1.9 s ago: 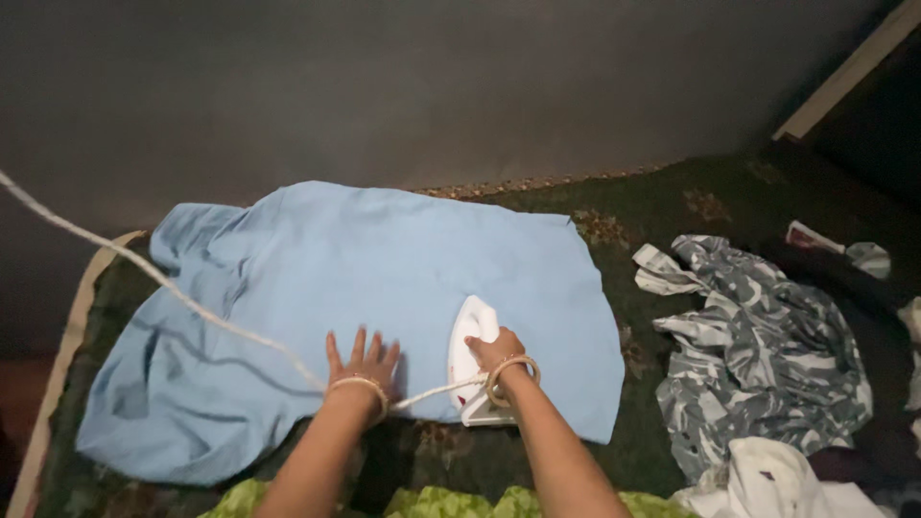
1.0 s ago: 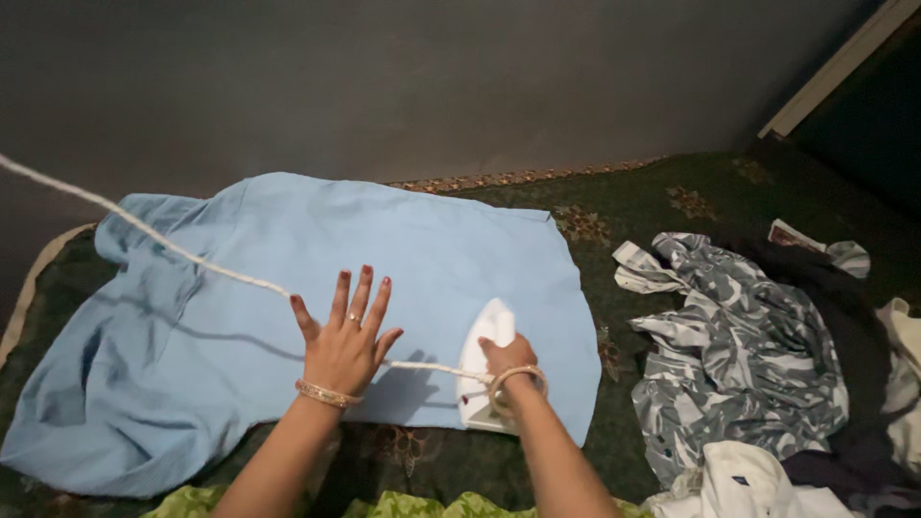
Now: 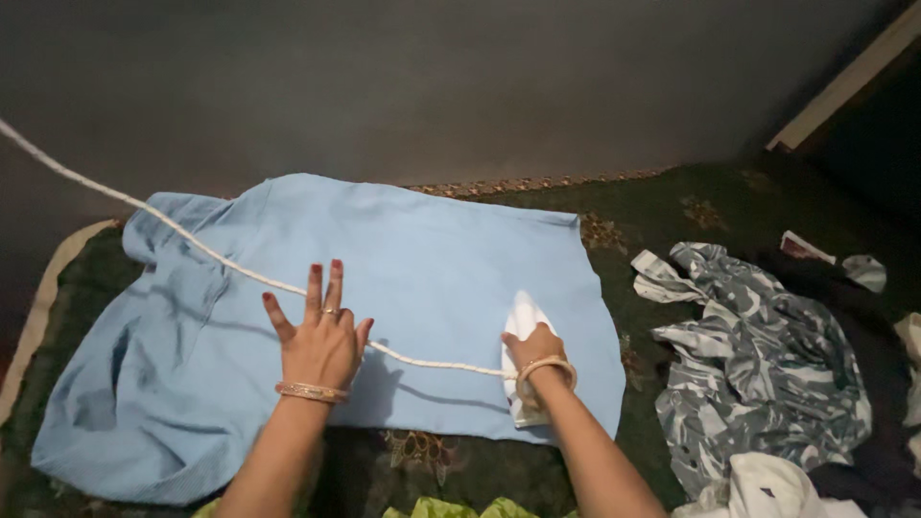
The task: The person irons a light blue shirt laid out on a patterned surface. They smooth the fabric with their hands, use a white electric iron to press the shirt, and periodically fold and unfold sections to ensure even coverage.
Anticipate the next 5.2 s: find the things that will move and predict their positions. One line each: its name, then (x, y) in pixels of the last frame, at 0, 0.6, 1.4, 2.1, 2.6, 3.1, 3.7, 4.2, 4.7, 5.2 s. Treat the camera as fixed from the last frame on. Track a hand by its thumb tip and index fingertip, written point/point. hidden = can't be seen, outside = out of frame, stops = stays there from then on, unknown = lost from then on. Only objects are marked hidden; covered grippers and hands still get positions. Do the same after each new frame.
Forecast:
white electric iron: (527, 360) (436, 312) (420, 251) (455, 291) (460, 264) (501, 258) (538, 274) (551, 305) (548, 333) (524, 331)
left hand: (367, 322)/(338, 324) (344, 310)/(326, 269) (347, 300)/(322, 261) (380, 297)/(360, 251) (437, 244)/(416, 207) (473, 254)/(470, 207) (504, 264)/(502, 220) (494, 269)/(508, 244) (482, 308)/(499, 281) (407, 332)/(437, 297)
right hand: (504, 337)/(531, 336) (422, 291)/(440, 293) (407, 229)/(418, 238) (448, 274)/(460, 277) (452, 248)/(467, 250) (493, 238)/(507, 241) (530, 250)/(550, 260) (544, 278)/(562, 292) (539, 307)/(553, 318) (514, 308)/(524, 316)

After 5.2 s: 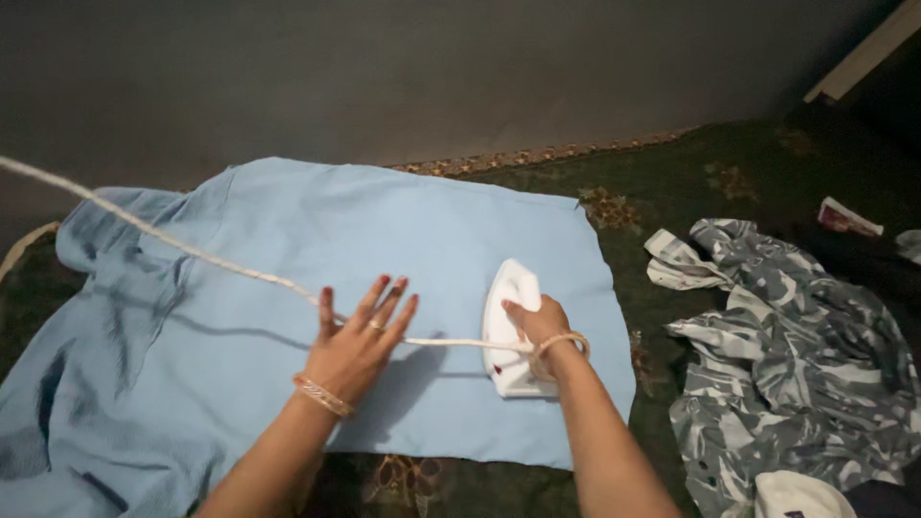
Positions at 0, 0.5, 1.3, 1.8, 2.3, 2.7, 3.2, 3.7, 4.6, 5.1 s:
white electric iron: (515, 328) (489, 336) (421, 326) (371, 304) (317, 291) (299, 269) (265, 333) (237, 310) (194, 348) (193, 340)
left hand: (378, 335)/(411, 295) (292, 322)/(316, 278) (235, 285)/(243, 228) (224, 284)/(190, 223) (232, 292)/(193, 228) (232, 292)/(188, 230) (214, 297)/(165, 238) (208, 308)/(162, 256) (118, 352)/(82, 303) (90, 349)/(50, 357)
right hand: (504, 303)/(516, 311) (481, 303)/(495, 317) (409, 300)/(421, 310) (361, 290)/(371, 291) (306, 285)/(321, 274) (287, 267)/(300, 253) (245, 335)/(242, 315) (216, 312)/(225, 293) (201, 344)/(217, 311) (197, 326)/(218, 302)

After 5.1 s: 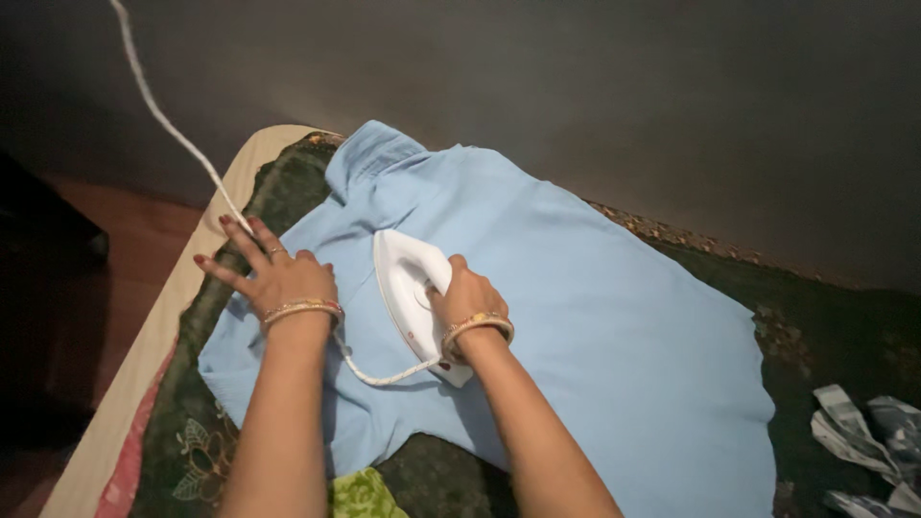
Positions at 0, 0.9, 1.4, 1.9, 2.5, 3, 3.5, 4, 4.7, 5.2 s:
white electric iron: (419, 302) (431, 286) (433, 266) (429, 266) (437, 262) (424, 272) (413, 275) (429, 328) (400, 333) (430, 377)
light blue shirt: (497, 324) (489, 326) (478, 317) (489, 322) (486, 315) (480, 322) (484, 316) (491, 318) (501, 319) (498, 334)
left hand: (332, 270)/(299, 262) (356, 184)/(330, 182) (324, 151)/(305, 143) (383, 149)/(354, 159) (364, 131)/(314, 141) (368, 174)/(352, 172) (353, 157)/(322, 151) (332, 283)/(307, 274) (300, 314)/(281, 287) (293, 300)/(287, 295)
right hand: (430, 293)/(449, 278) (436, 268)/(462, 261) (442, 258)/(464, 251) (435, 256)/(458, 248) (439, 254)/(466, 244) (436, 274)/(455, 257) (425, 275)/(440, 257) (446, 323)/(453, 299) (409, 330)/(422, 303) (445, 380)/(454, 351)

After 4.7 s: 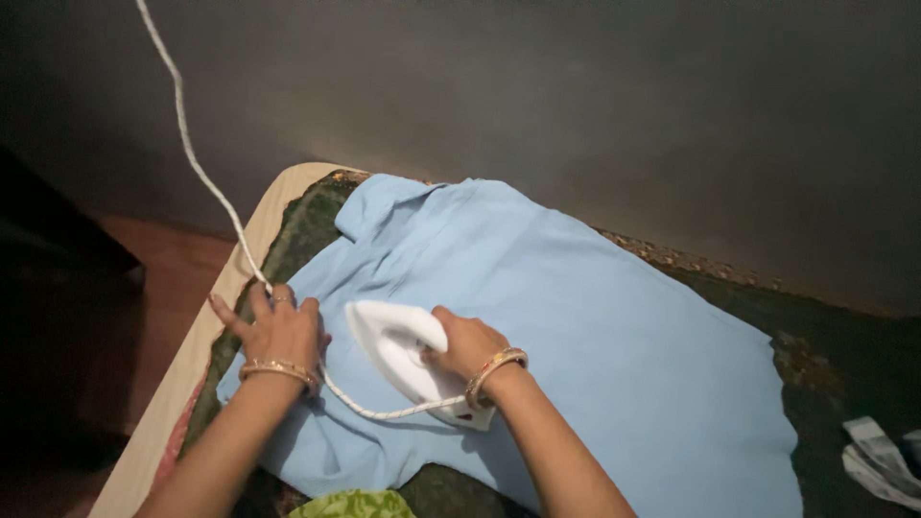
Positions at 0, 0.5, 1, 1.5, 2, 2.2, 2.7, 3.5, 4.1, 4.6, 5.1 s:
white electric iron: (413, 360) (455, 417) (516, 421) (581, 422) (622, 418) (634, 433) (653, 431) (715, 453) (760, 490) (792, 505) outside
left hand: (323, 341)/(306, 317) (317, 329)/(312, 324) (433, 350)/(431, 311) (444, 351)/(432, 312) (506, 374)/(497, 330) (505, 372)/(496, 329) (524, 389)/(511, 347) (558, 405)/(563, 348) (532, 423)/(516, 363) (590, 437)/(584, 388) (571, 439)/(568, 387)
right hand: (421, 357)/(433, 330) (454, 405)/(464, 377) (502, 371)/(509, 334) (554, 374)/(574, 348) (598, 378)/(620, 358) (606, 390)/(629, 368) (619, 385)/(638, 365) (673, 403)/(695, 388) (714, 438)/(741, 423) (751, 458)/(780, 447) (760, 491)/(792, 483)

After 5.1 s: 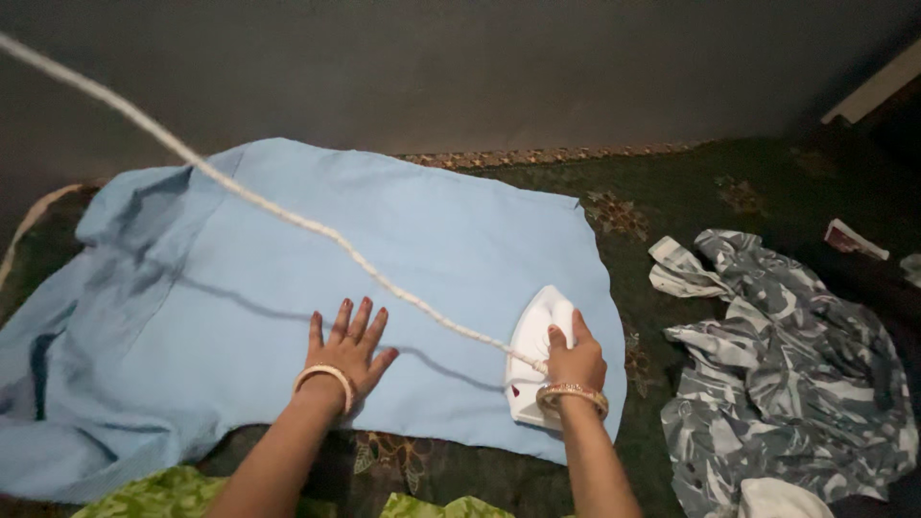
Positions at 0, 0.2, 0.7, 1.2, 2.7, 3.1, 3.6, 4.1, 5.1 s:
white electric iron: (544, 357) (531, 364) (455, 380) (414, 347) (144, 244) (154, 263) stops
light blue shirt: (309, 302) (309, 302) (309, 302) (309, 302) (309, 302) (309, 302) (309, 302) (309, 302) (330, 284)
left hand: (392, 352)/(382, 308) (378, 357)/(372, 312) (326, 377)/(322, 331) (252, 334)/(189, 284) (8, 291)/outside outside (213, 318)/(196, 250) (266, 428)/(298, 342) (237, 366)/(275, 338)
right hand: (552, 329)/(577, 312) (541, 337)/(561, 318) (468, 357)/(470, 325) (419, 323)/(431, 296) (204, 240)/(192, 240) (201, 263)/(197, 255) (270, 296)/(265, 283) (474, 380)/(483, 346) (578, 402)/(567, 380)

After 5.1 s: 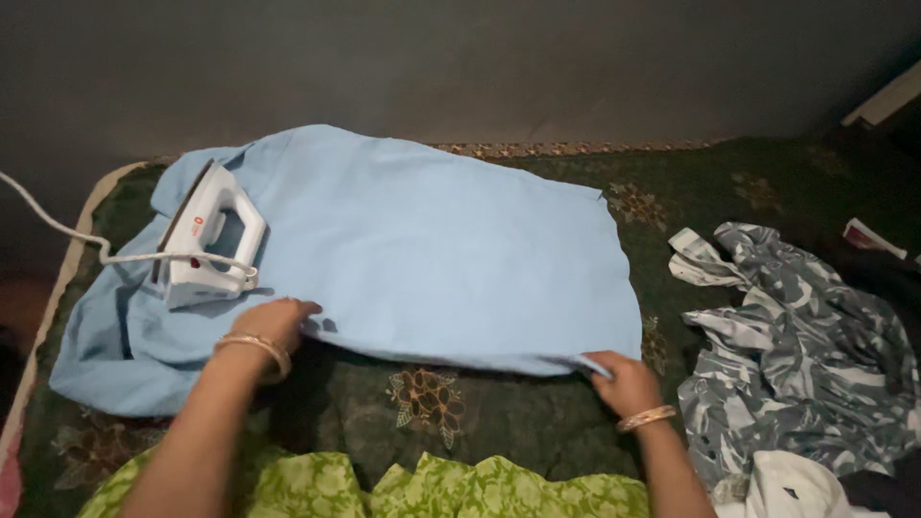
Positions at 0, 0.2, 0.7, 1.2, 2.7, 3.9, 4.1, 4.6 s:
white electric iron: (210, 237) (210, 237) (210, 237) (210, 237) (210, 237) (268, 260) (264, 263) (275, 255)
light blue shirt: (367, 259) (363, 245) (373, 232) (370, 235) (419, 273) (385, 261) stops
left hand: (284, 329)/(317, 307) (299, 300)/(316, 282) (318, 244)/(338, 229) (345, 244)/(357, 220) (356, 368)/(388, 321) (225, 282)/(212, 263) (179, 283)/(186, 283) (124, 304)/(142, 287)
right hand: (595, 376)/(584, 356) (618, 345)/(612, 329) (609, 301)/(607, 288) (598, 301)/(606, 295) (619, 377)/(610, 349) (277, 268)/(299, 250) (271, 273)/(299, 253) (274, 259)/(302, 241)

